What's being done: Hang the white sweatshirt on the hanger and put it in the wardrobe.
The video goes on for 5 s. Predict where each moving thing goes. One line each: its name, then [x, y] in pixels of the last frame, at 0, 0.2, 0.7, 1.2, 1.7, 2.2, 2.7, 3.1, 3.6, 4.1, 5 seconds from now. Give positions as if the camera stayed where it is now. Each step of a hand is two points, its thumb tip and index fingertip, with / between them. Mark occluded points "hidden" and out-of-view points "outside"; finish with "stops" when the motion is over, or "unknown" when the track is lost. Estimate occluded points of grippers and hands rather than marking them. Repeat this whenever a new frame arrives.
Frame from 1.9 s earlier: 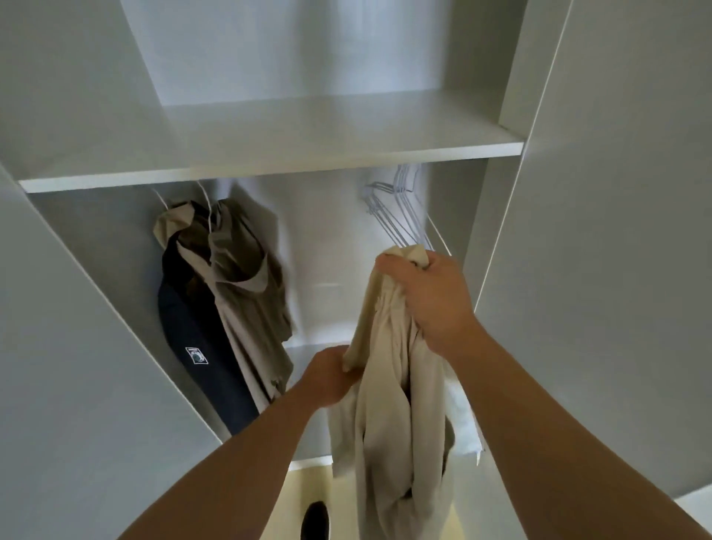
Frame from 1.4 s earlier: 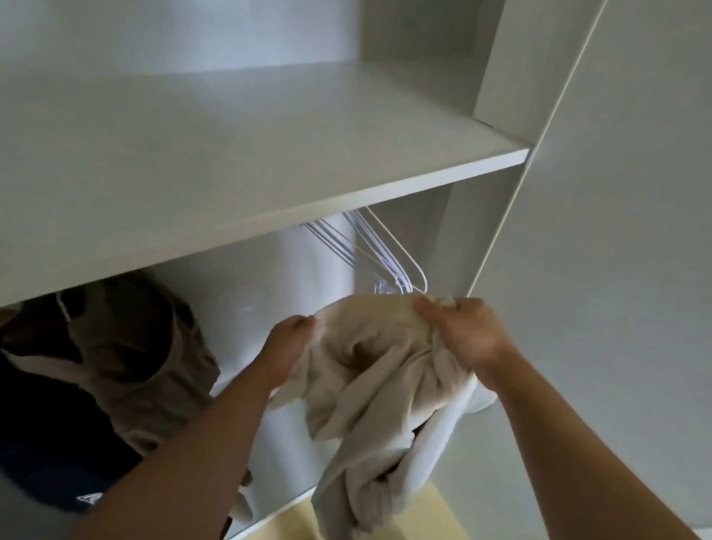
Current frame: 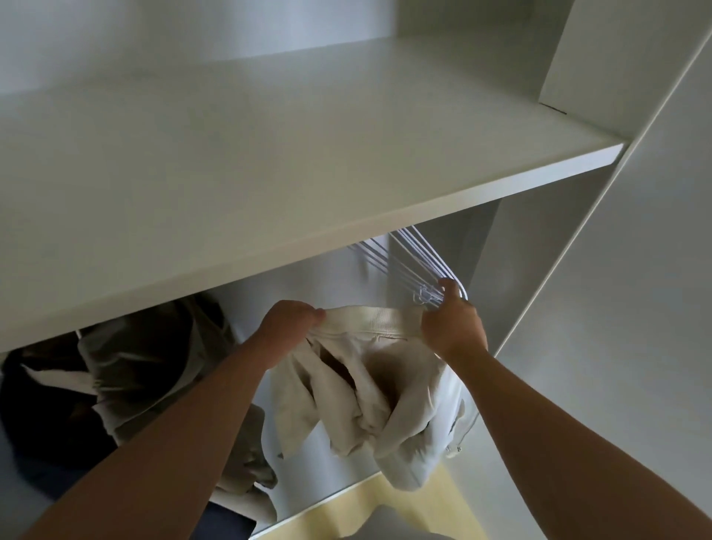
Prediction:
white sweatshirt with dark lettering: [373, 384] [370, 385] [370, 390] [363, 386] [363, 379] [358, 390] [347, 411] [353, 430] [364, 459] [354, 475] [339, 481]
white wire hanger: hidden hidden hidden hidden hidden [400, 272] [359, 290] [335, 292] [322, 295] [307, 322] [307, 356]
left hand: [321, 310]/[314, 323] [316, 309]/[315, 319] [307, 312]/[306, 314] [302, 299]/[302, 300] [314, 301]/[303, 321] [306, 319]/[305, 317] [312, 309]/[298, 328] [329, 312]/[333, 323] [308, 304]/[316, 330] [299, 330]/[307, 350] unknown
right hand: [435, 314]/[435, 281] [434, 314]/[436, 284] [436, 302]/[452, 261] [442, 309]/[436, 275] [437, 304]/[441, 270] [416, 314]/[411, 297] [394, 312]/[393, 320] [382, 321]/[384, 332] [373, 364]/[381, 375] [353, 455]/[369, 444] [314, 389]/[307, 339]

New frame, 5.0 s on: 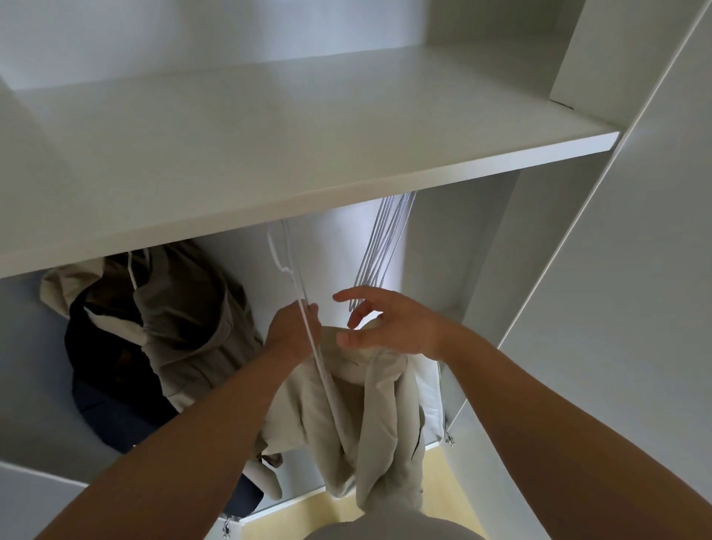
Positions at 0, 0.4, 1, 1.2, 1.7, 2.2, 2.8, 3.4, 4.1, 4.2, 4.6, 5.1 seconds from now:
white sweatshirt with dark lettering: [354, 414] [348, 425] [361, 405] [365, 393] [369, 380] [365, 403] [362, 394] [365, 399] [375, 390] [377, 388] [379, 393] [379, 422]
white wire hanger: [328, 320] [328, 334] [394, 372] [443, 386] [414, 367] [408, 329] [407, 329] [406, 333] [413, 329] [415, 331] [422, 330] [416, 338]
right hand: [337, 334]/[332, 295] [334, 317]/[343, 327] [411, 348]/[412, 357] [429, 353]/[431, 365] [401, 339]/[422, 361] [390, 324]/[400, 343] [393, 319]/[399, 337] [394, 322]/[404, 338] [403, 313]/[412, 334] [401, 316]/[410, 333] [410, 311]/[422, 330] [407, 318]/[421, 345]

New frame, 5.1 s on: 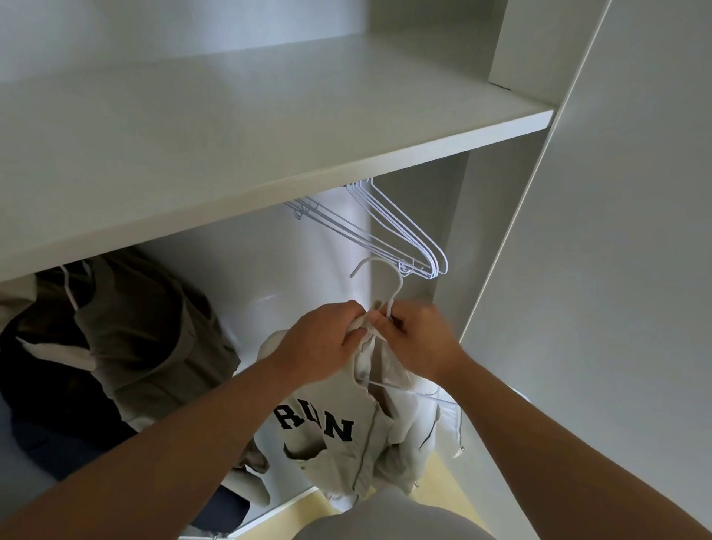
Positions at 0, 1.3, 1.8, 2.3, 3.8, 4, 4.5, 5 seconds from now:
white sweatshirt with dark lettering: [354, 418] [352, 375] [362, 379] [345, 365] [373, 375] [371, 369] [380, 373] [383, 392]
white wire hanger: [384, 328] [358, 299] [354, 308] [356, 304] [368, 298] [374, 296] [368, 285] [358, 297]
left hand: [365, 324]/[356, 328] [338, 273]/[298, 295] [334, 282]/[285, 297] [340, 279]/[292, 294] [354, 288]/[318, 311] [362, 287]/[329, 303] [315, 288]/[322, 285] [339, 295]/[327, 303]
right hand: [373, 310]/[389, 335] [424, 334]/[442, 341] [408, 314]/[426, 320] [456, 310]/[454, 301] [401, 311]/[414, 301] [393, 306]/[399, 301] [394, 287]/[398, 284] [387, 308]/[389, 300]

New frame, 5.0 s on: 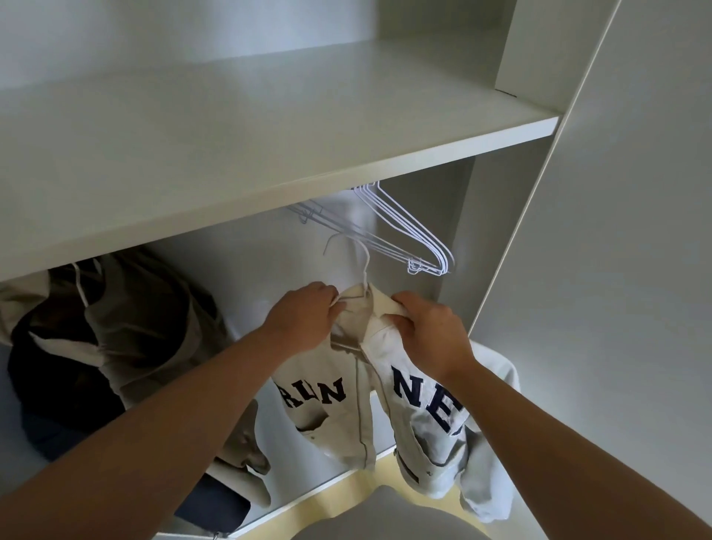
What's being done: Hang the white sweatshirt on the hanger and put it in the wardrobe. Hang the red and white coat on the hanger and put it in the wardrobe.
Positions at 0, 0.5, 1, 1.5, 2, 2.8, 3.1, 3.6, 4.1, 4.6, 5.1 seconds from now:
white sweatshirt with dark lettering: [384, 395] [376, 375] [366, 384] [319, 379] [272, 362] [243, 367] [237, 373] [235, 382] [211, 346] [211, 346] hidden
white wire hanger: [362, 301] [375, 290] [329, 298] [291, 288] [204, 242] [150, 239] [137, 242] [118, 243] hidden hidden hidden
left hand: [343, 298]/[330, 306] [336, 285]/[335, 290] [314, 302]/[318, 305] [296, 258]/[304, 278] [200, 203]/[211, 231] [142, 204]/[143, 220] [125, 212]/[126, 226] [128, 235]/[102, 227] [320, 311]/[312, 307] outside unknown
right hand: [390, 312]/[392, 303] [428, 323]/[434, 326] [390, 327]/[397, 336] [358, 345]/[354, 341] [261, 317]/[267, 329] [215, 326]/[209, 327] [199, 323]/[197, 330] [171, 329]/[186, 347] [365, 330]/[354, 343] outside unknown

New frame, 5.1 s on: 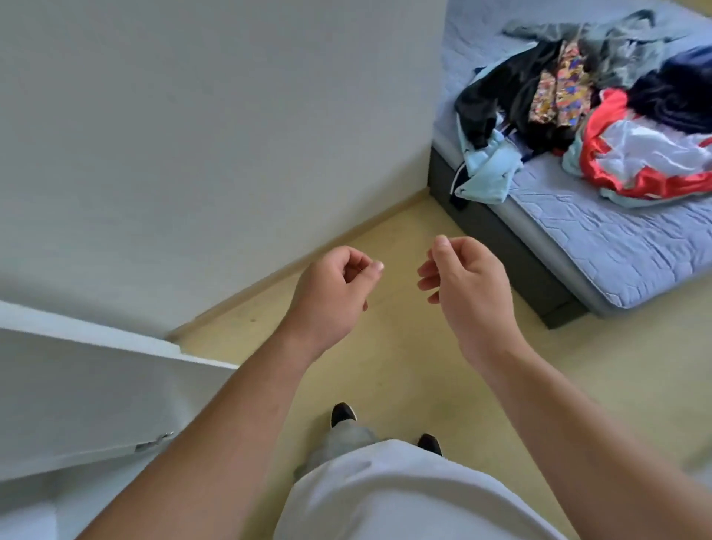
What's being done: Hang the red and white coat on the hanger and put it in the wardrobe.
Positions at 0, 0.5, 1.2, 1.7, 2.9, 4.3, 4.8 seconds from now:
red and white coat: [647, 154] [647, 154] [647, 154] [647, 154] [618, 60] [339, 222] [204, 427]
left hand: [377, 261]/[374, 274] [532, 125]/[523, 134] [618, 69]/[613, 77] [574, 126]/[576, 133] outside [254, 238]/[230, 154] outside
right hand: [440, 238]/[427, 258] [600, 110]/[584, 124] [644, 110]/[635, 116] [589, 169]/[583, 172] outside [322, 91]/[299, 117] [65, 351]/[49, 382]

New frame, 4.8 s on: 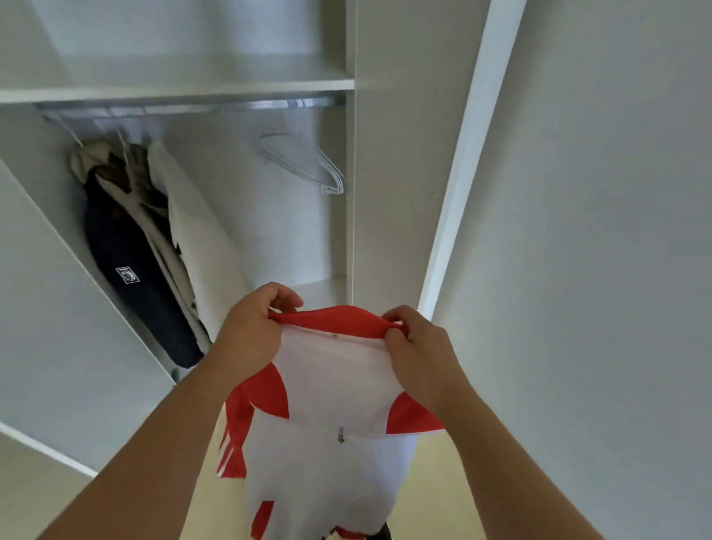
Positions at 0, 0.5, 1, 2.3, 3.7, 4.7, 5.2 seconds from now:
red and white coat: [332, 412] [314, 272] [294, 207] [284, 192] [237, 254] [264, 267] [255, 273]
white wire hanger: hidden hidden hidden [316, 164] [243, 181] [289, 213] [304, 209]
left hand: [260, 329]/[300, 309] [243, 236]/[255, 231] [274, 182]/[270, 195] [276, 164]/[272, 181] [260, 218]/[257, 224] [275, 227]/[271, 235] [282, 238]/[277, 242]
right hand: [395, 327]/[375, 322] [341, 226]/[334, 224] [335, 181]/[332, 196] [327, 174]/[329, 172] [248, 203]/[262, 212] [313, 232]/[303, 231] [314, 206]/[308, 226]

